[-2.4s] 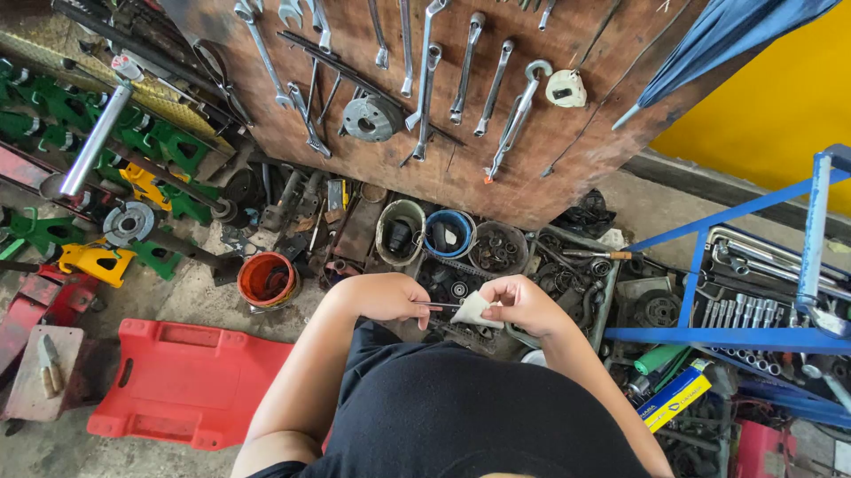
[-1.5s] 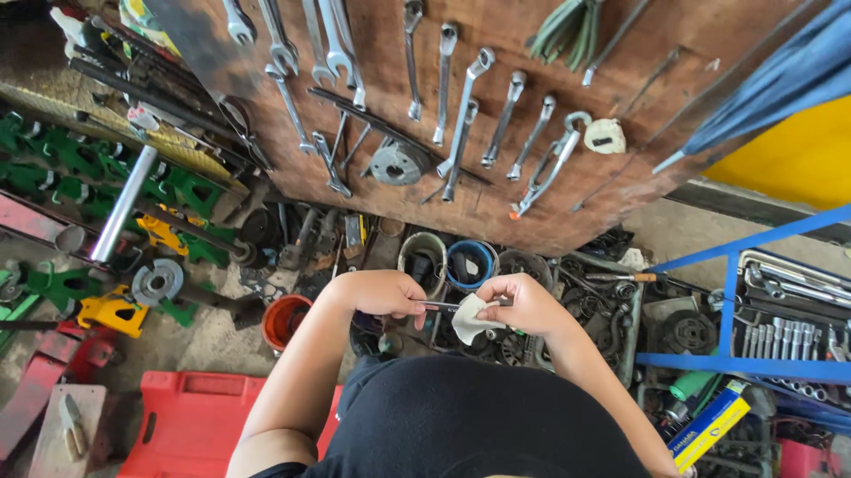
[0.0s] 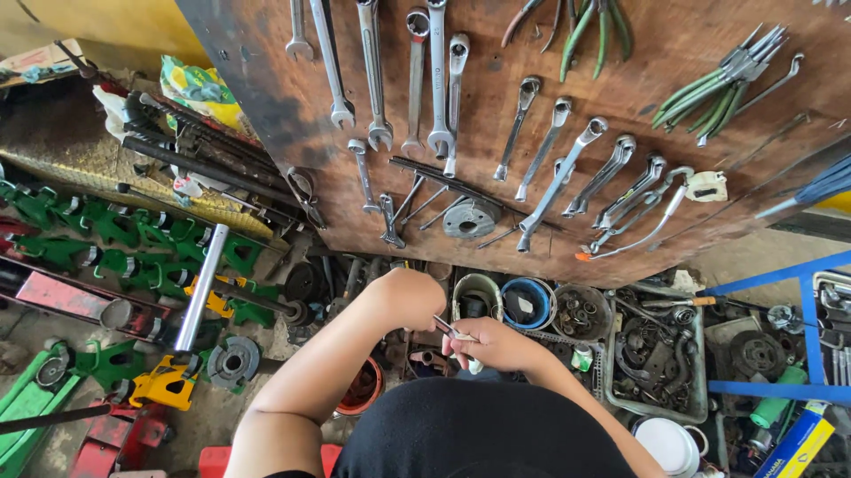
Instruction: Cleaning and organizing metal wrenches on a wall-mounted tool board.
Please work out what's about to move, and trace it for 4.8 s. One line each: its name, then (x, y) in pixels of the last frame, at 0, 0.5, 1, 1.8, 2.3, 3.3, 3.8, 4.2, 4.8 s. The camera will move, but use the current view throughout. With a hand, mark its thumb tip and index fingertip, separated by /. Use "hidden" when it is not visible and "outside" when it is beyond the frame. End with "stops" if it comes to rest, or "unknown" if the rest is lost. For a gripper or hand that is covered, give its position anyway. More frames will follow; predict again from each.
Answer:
white cleaning cloth: (471, 361) (477, 333) (510, 240) (540, 141) (542, 139) (536, 115) outside outside outside
small steel combination wrench: (449, 329) (473, 283) (509, 168) (545, 57) (539, 60) (530, 29) outside outside outside
left hand: (423, 330)/(418, 323) (469, 285)/(469, 273) (506, 180)/(493, 85) outside outside outside outside outside outside
right hand: (451, 344)/(448, 355) (471, 311)/(464, 316) (507, 217)/(497, 221) (545, 101)/(529, 114) (543, 100)/(529, 115) (537, 78)/(519, 93) outside outside outside

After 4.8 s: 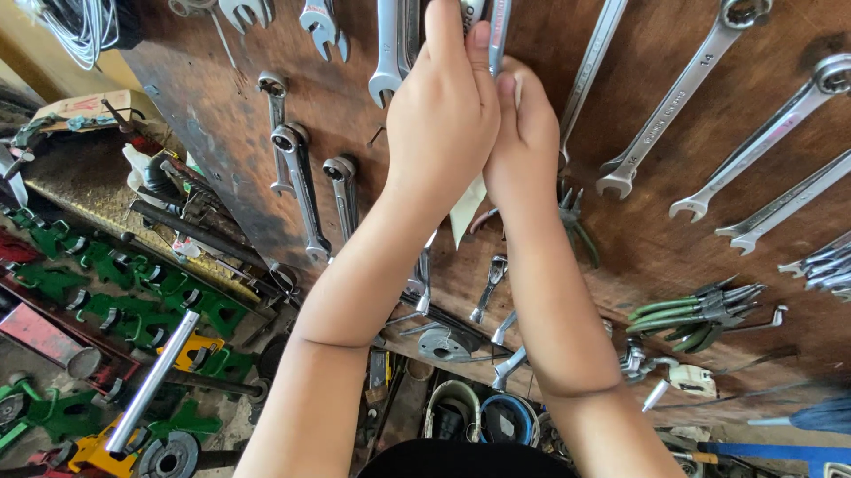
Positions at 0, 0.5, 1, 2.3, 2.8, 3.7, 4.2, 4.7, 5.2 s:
white cleaning cloth: (469, 206) (501, 261) (503, 291) (428, 232) (428, 306) outside outside outside outside
medium steel combination wrench: (471, 13) (499, 11) (491, 50) (491, 50) (491, 50) hidden hidden hidden hidden
large steel combination wrench: (387, 33) (387, 33) (387, 33) (411, 23) (352, 152) (379, 438) (350, 476) outside outside
left hand: (484, 33)/(461, 7) (502, 26)/(475, 2) (488, 146)/(455, 116) (398, 114)/(394, 85) (370, 228)/(392, 215) outside/(392, 459) outside outside outside
right hand: (505, 73)/(481, 62) (524, 211)/(515, 164) (520, 241)/(484, 226) (406, 120)/(406, 106) (400, 266)/(403, 240) (429, 471)/(407, 442) outside/(382, 476) outside outside

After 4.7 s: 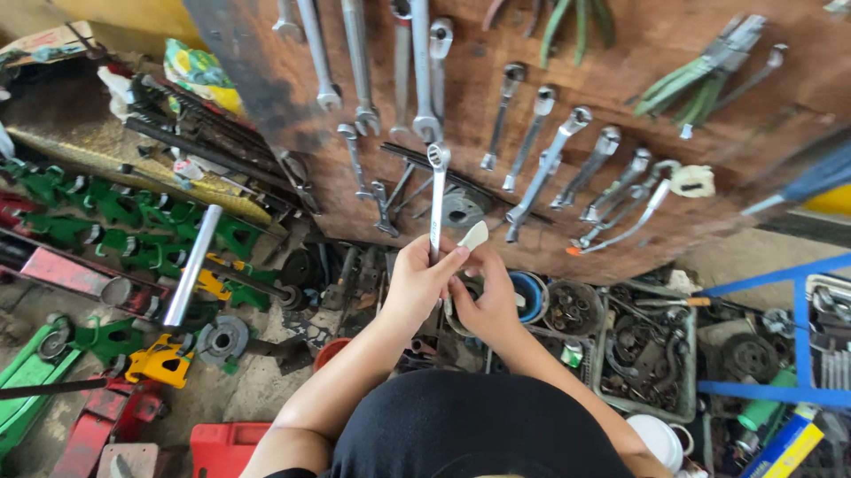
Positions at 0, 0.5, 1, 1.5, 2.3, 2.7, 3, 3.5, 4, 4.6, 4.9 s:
white cleaning cloth: (471, 242) (541, 335) (610, 388) (653, 373) (686, 444) (624, 396) (629, 416) (618, 419) (609, 447) (612, 426) (602, 439)
large steel combination wrench: (436, 212) (528, 267) (584, 341) (626, 419) (643, 439) (617, 425) (608, 436) (598, 437) (586, 447) (583, 436) (583, 436)
left hand: (463, 248)/(456, 258) (548, 305)/(540, 309) (578, 364)/(559, 373) (610, 427)/(583, 437) (621, 446)/(593, 441) (613, 448)/(587, 441) (607, 456)/(580, 448) (590, 453)/(564, 445) (577, 460)/(546, 457) (581, 455)/(553, 448) (579, 454)/(549, 445)
right hand: (454, 278)/(464, 254) (565, 318)/(560, 318) (631, 380)/(611, 367) (657, 417)/(640, 381) (689, 432)/(693, 412) (647, 400)/(644, 386) (640, 419)/(638, 410) (632, 421)/(630, 412) (618, 445)/(621, 437) (617, 423)/(622, 419) (613, 427)/(616, 424)

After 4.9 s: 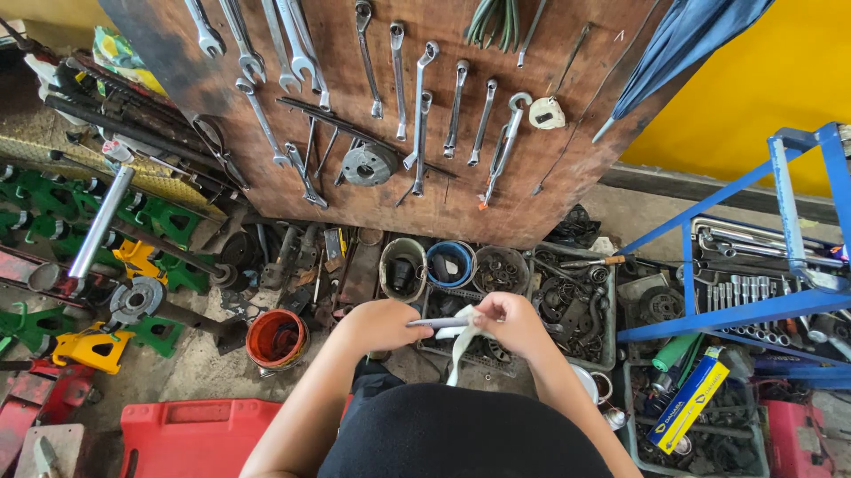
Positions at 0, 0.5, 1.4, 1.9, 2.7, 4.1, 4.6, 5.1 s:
white cleaning cloth: (464, 332) (473, 328) (472, 357) (479, 319) (475, 323) (472, 354) (479, 298) (482, 293)
large steel combination wrench: (437, 323) (437, 329) (438, 339) (441, 332) (443, 332) (442, 346) (448, 319) (451, 311)
left hand: (429, 335)/(410, 335) (430, 342)/(411, 344) (428, 346)/(405, 354) (437, 346)/(422, 350) (439, 344)/(422, 352) (433, 349)/(411, 361) (449, 333)/(431, 337) (456, 322)/(444, 327)
right hand: (474, 320)/(477, 318) (474, 328)/(482, 326) (469, 344)/(481, 337) (478, 326)/(493, 322) (480, 329)/(496, 326) (474, 352)/(485, 342) (491, 295)/(495, 296) (489, 291)/(483, 283)

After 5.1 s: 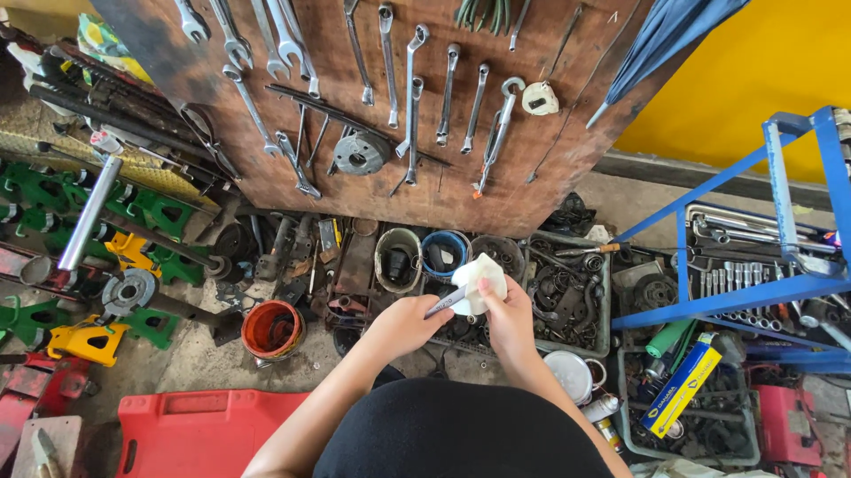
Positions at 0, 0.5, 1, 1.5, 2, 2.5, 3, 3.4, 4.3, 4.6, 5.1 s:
white cleaning cloth: (479, 283) (469, 274) (473, 269) (481, 284) (475, 279) (477, 286) (518, 262) (467, 291) (436, 335) (442, 321) (452, 310)
large steel combination wrench: (447, 301) (442, 296) (444, 292) (450, 293) (450, 296) (467, 290) (487, 280) (505, 254) (426, 273) (414, 266) (408, 265)
left hand: (452, 313)/(440, 317) (456, 299)/(440, 307) (452, 305)/(437, 305) (458, 308)/(441, 310) (465, 306)/(445, 309) (458, 315)/(453, 297) (444, 315)/(444, 323) (445, 299)/(448, 291) (424, 258)/(438, 260) (406, 251)/(419, 245) (393, 257)/(399, 250)
right hand: (486, 281)/(479, 273) (470, 280)/(464, 272) (483, 274)/(489, 246) (487, 279)/(485, 267) (480, 276)/(473, 270) (491, 274)/(481, 271) (534, 247)/(523, 243) (461, 287)/(454, 285) (433, 332)/(437, 326) (437, 328)/(442, 323) (462, 295)/(459, 303)

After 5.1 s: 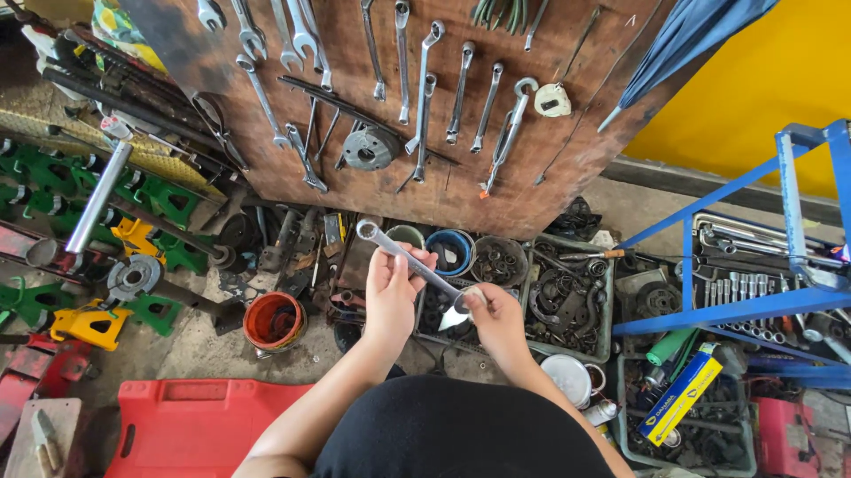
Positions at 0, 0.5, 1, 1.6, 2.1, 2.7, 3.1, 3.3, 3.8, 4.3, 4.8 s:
white cleaning cloth: (457, 311) (460, 329) (467, 299) (464, 299) (463, 310) (475, 313) (468, 307) (469, 298) (458, 289) (477, 286) (487, 295)
large steel combination wrench: (415, 264) (413, 272) (394, 261) (399, 264) (398, 264) (399, 269) (396, 269) (393, 268) (396, 267) stops
left hand: (401, 255)/(407, 249) (418, 272)/(409, 252) (395, 253)/(378, 244) (401, 258)/(386, 251) (399, 258)/(384, 249) (403, 265)/(387, 255) (402, 265)/(386, 255) (398, 265)/(382, 252) (404, 265)/(386, 252) stops
right hand: (468, 295)/(464, 304) (464, 306)/(463, 313) (474, 295)/(462, 282) (472, 291)/(479, 274) (482, 290)/(476, 279) (485, 284)/(480, 281) (476, 282)/(473, 277) (470, 289)/(467, 279) (470, 286)/(472, 275) (503, 273)/(494, 270) (500, 278)/(493, 275)

